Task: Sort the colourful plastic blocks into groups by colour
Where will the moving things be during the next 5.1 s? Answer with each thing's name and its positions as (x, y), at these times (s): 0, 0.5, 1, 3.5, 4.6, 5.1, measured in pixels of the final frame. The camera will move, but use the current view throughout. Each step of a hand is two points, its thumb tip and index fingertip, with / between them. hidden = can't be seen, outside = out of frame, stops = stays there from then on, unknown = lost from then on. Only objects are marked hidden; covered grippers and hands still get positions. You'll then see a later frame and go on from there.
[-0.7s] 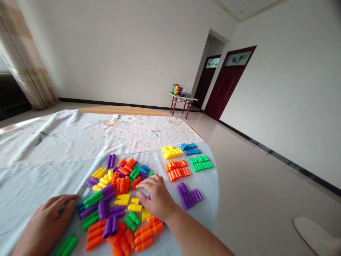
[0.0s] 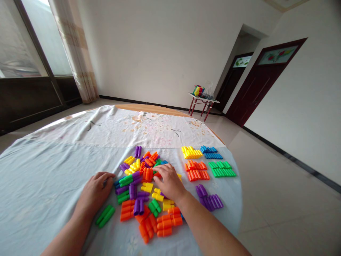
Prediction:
orange block: (148, 174) (151, 176) (159, 183) (197, 166) (204, 166) (204, 166)
orange block: (176, 217) (176, 217) (176, 217) (176, 217) (177, 215) (171, 202)
orange block: (164, 225) (164, 225) (164, 225) (164, 225) (164, 225) (161, 213)
right hand: (155, 177)/(151, 170) (158, 174)/(153, 169) (157, 185)/(156, 177) (196, 166)/(192, 162) (172, 234)/(167, 211) (167, 205)/(165, 202)

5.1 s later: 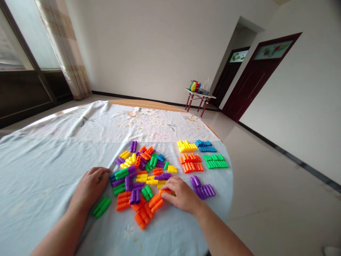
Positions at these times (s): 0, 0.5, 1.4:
right hand: (162, 196)/(159, 193) (162, 199)/(160, 191) (157, 202)/(154, 196)

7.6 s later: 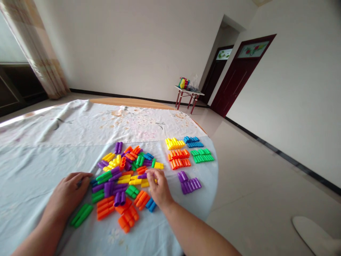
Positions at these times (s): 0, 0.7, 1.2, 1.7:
yellow block: (161, 187) (150, 185) stops
right hand: (151, 174)/(147, 173) (155, 183)/(152, 176) (154, 166)/(151, 162) (157, 171)/(155, 160)

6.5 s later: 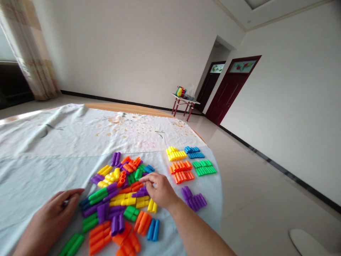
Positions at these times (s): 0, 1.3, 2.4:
left hand: (82, 195)/(85, 192) (83, 195)/(87, 192) (84, 194)/(86, 183)
right hand: (149, 182)/(139, 181) (153, 193)/(151, 186) (152, 190)/(150, 179)

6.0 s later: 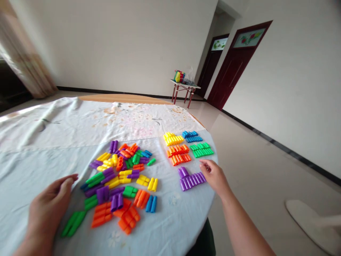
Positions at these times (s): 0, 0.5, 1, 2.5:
left hand: (69, 181)/(74, 179) (71, 181)/(76, 179) (75, 181)/(80, 177) (112, 188)/(118, 178)
right hand: (199, 166)/(196, 162) (143, 173)/(139, 168) (132, 180)/(129, 174) (128, 183)/(125, 171)

